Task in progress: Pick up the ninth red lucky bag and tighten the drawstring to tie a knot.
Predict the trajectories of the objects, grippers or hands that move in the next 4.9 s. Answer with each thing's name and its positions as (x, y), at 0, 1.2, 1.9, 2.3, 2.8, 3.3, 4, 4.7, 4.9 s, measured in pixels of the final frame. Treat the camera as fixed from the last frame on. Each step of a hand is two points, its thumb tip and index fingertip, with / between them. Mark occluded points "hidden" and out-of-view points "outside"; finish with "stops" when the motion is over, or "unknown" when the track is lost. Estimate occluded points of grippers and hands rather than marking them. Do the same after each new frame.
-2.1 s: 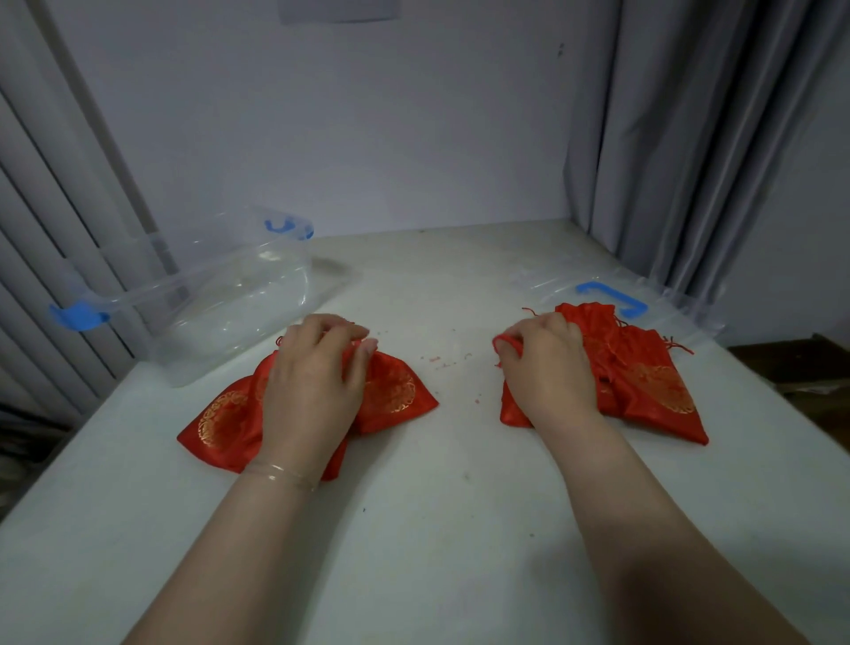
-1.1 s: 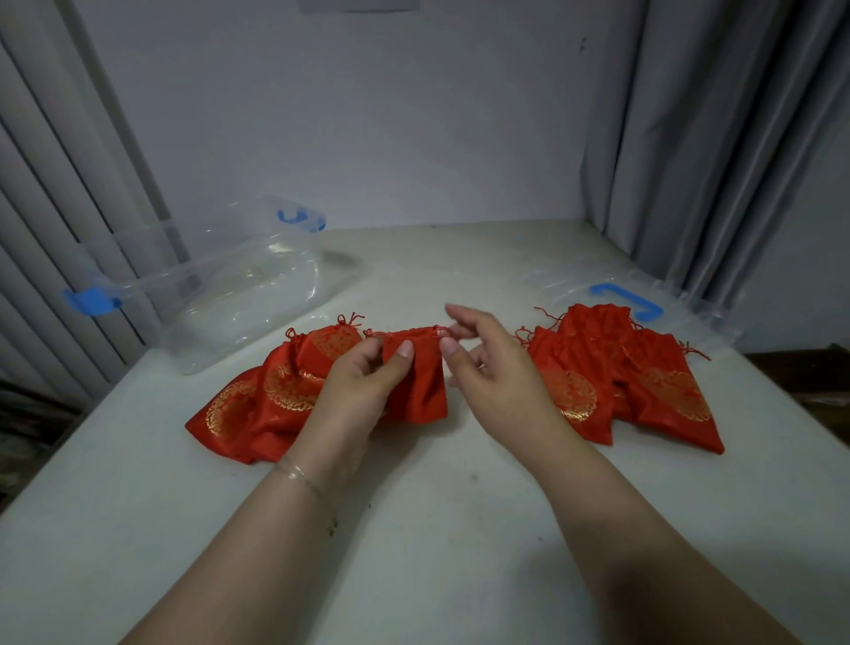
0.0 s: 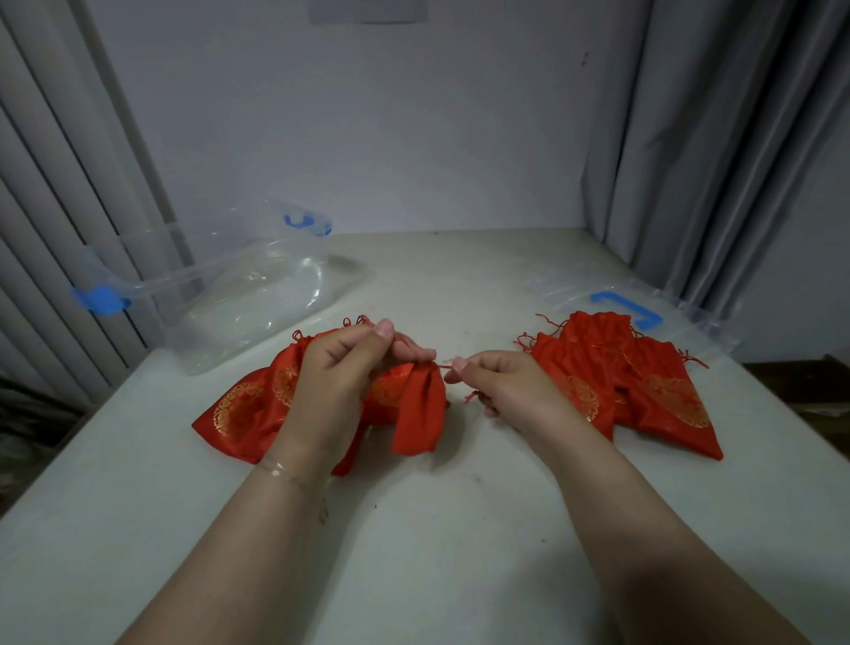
small red drawstring bag: (420, 407) (456, 418) (423, 419) (429, 409) (440, 411) (442, 415) (438, 398) (422, 401) (420, 402)
left hand: (390, 320)/(413, 356) (446, 375)/(451, 374) (427, 372)/(432, 376) (429, 382)/(419, 369) (415, 373)/(424, 365) (425, 375)/(438, 369) (434, 361)/(447, 359) (420, 343)/(435, 352) (414, 347)/(410, 331)
right hand: (454, 357)/(445, 376) (441, 347)/(447, 351) (437, 356)/(442, 376) (440, 381)/(425, 370) (432, 377)/(430, 380) (437, 381)/(433, 378) (464, 363)/(462, 363) (447, 367)/(449, 359) (445, 366)/(445, 366)

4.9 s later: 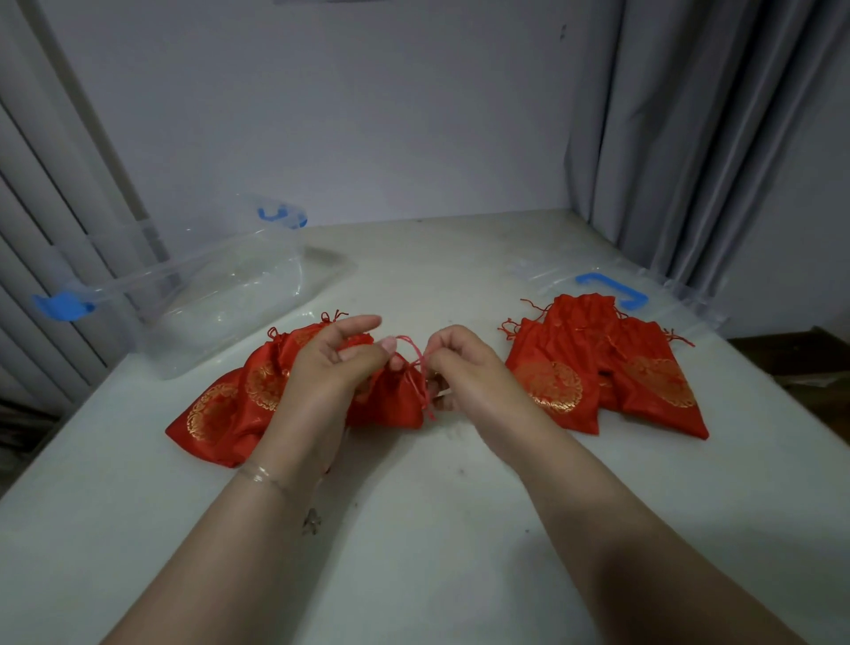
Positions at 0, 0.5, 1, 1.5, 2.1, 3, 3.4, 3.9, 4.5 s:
small red drawstring bag: (400, 396) (406, 397) (382, 417) (392, 400) (409, 397) (412, 377) (409, 361) (425, 364) (432, 394)
left hand: (390, 339)/(387, 323) (382, 353)/(390, 350) (361, 355)/(359, 363) (381, 338)/(378, 354) (406, 369)/(404, 372) (398, 345)/(404, 346) (390, 353)/(398, 350) (409, 377)/(410, 371) (407, 365)/(416, 358)
right hand: (425, 358)/(424, 358) (429, 353)/(428, 354) (401, 387)/(408, 392) (408, 345)/(402, 367) (415, 352)/(414, 380) (438, 327)/(427, 357) (420, 340)/(409, 354) (427, 337)/(405, 340) (425, 331)/(422, 373)

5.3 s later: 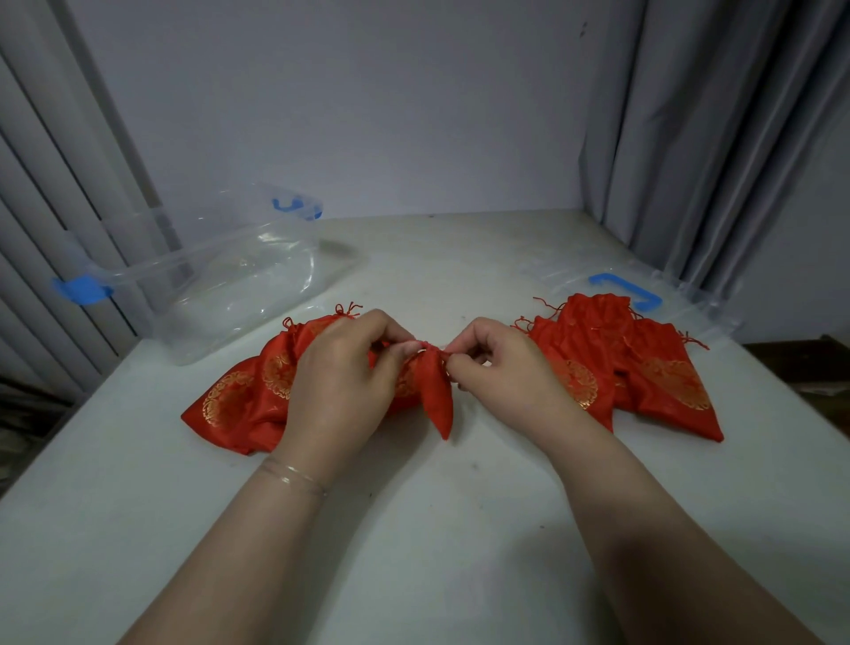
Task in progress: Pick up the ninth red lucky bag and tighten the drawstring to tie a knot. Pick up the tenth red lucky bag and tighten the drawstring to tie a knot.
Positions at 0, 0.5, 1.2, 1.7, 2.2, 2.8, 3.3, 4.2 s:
small red drawstring bag: (434, 390) (432, 399) (364, 345) hidden hidden hidden hidden hidden
red bag with gold emblem: (575, 376) (575, 376) (532, 360) (426, 354) (427, 372) (443, 376) (478, 342) (432, 413)
left hand: (413, 340)/(411, 345) (439, 354)/(425, 345) (397, 328)/(390, 314) (413, 320)/(446, 363) (390, 318)/(416, 332) (372, 313)/(402, 349) (361, 295)/(415, 353) (426, 366)/(418, 340)
right hand: (446, 357)/(445, 361) (451, 353)/(448, 351) (520, 369)/(534, 339) (444, 360)/(419, 341) (452, 319)/(484, 370) (511, 294)/(475, 300) (588, 278)/(549, 282) (458, 308)/(440, 329)

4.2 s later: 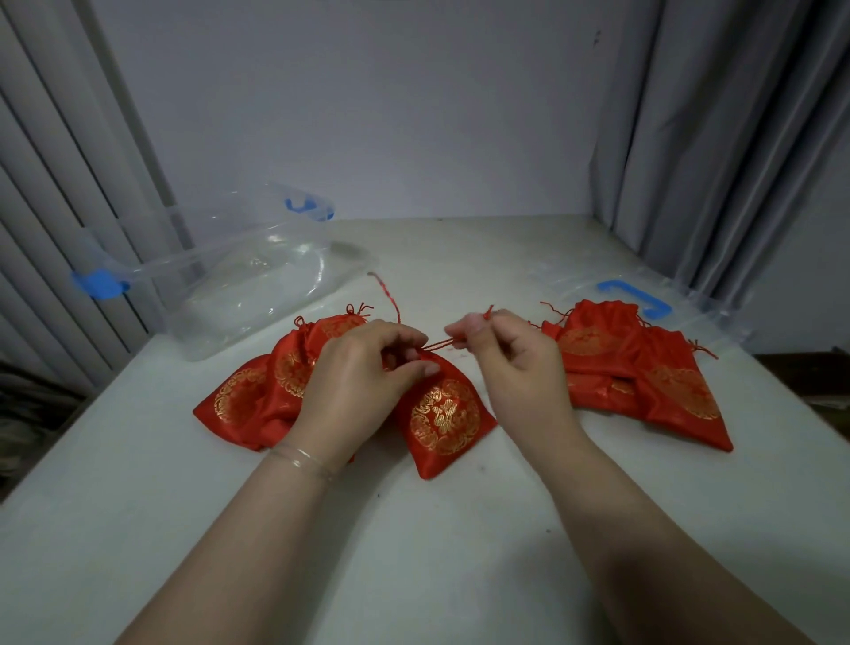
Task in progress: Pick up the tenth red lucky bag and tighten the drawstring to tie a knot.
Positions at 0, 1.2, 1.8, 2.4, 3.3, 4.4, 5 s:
red bag with gold emblem: (442, 414) (449, 406) (444, 409) (440, 428) (458, 420) (445, 439) (443, 418)
left hand: (436, 367)/(428, 341) (428, 351)/(434, 340) (418, 366)/(413, 350) (432, 352)/(442, 345) (440, 347)/(433, 361) (439, 373)/(443, 373) (419, 355)/(420, 342)
right hand: (470, 310)/(450, 331) (476, 323)/(477, 348) (457, 372)/(480, 389) (447, 358)/(434, 347) (468, 352)/(467, 354) (434, 358)/(420, 358) (442, 351)/(455, 372)

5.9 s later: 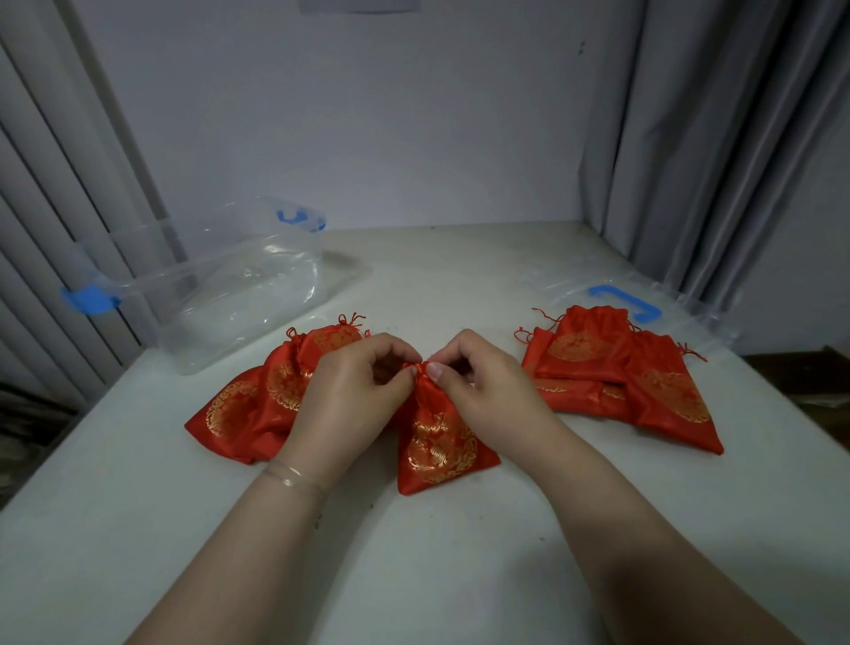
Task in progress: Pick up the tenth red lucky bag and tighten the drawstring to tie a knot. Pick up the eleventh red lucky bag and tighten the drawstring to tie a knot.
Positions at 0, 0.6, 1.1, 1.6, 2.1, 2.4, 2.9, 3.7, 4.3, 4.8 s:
red bag with gold emblem: (440, 436) (432, 448) (438, 443) (382, 385) (363, 396) (363, 396) (363, 396) (363, 396) (363, 396) hidden
red bag with gold emblem: (584, 343) (584, 343) (584, 343) (599, 330) (547, 327) (408, 343) (421, 397) (412, 382) (408, 415) (416, 421)
left hand: (412, 368)/(424, 361) (429, 368)/(426, 366) (436, 368)/(429, 376) (371, 366)/(350, 340) (427, 341)/(442, 356) (378, 312)/(431, 341) (409, 346)/(420, 338) (315, 307)/(329, 348) (379, 317)/(404, 359) (413, 366)/(405, 353)
right hand: (428, 362)/(433, 369) (442, 374)/(437, 372) (451, 358)/(455, 353) (546, 355)/(545, 322) (544, 334)/(531, 326) (435, 358)/(417, 351) (459, 330)/(446, 328) (508, 303)/(508, 339) (499, 341)/(499, 348) (464, 326)/(453, 342)

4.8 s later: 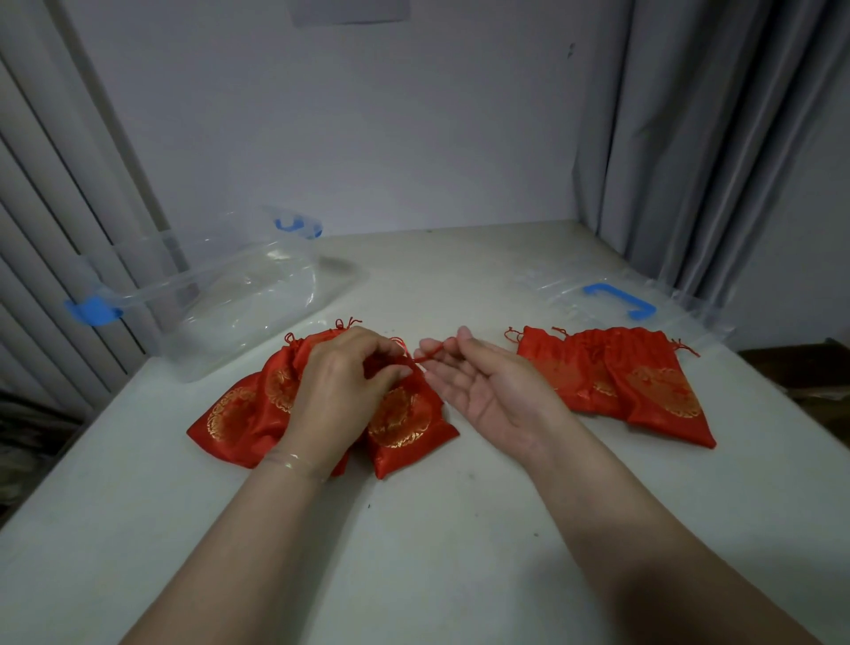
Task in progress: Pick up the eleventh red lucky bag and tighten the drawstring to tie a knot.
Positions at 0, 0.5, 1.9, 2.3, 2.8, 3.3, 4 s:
red bag with gold emblem: (408, 422) (407, 424) (429, 443) (433, 420) (430, 433) (416, 423) (418, 404)
left hand: (408, 368)/(400, 356) (403, 363)/(408, 368) (414, 367)/(434, 352) (412, 355)/(415, 361) (441, 360)/(448, 382) (422, 367)/(420, 352) (407, 337)/(405, 337)
right hand: (456, 328)/(445, 344) (461, 313)/(451, 340) (440, 367)/(422, 358) (459, 355)/(453, 359) (451, 361)/(448, 363) (435, 353)/(419, 350) (451, 336)/(446, 333)

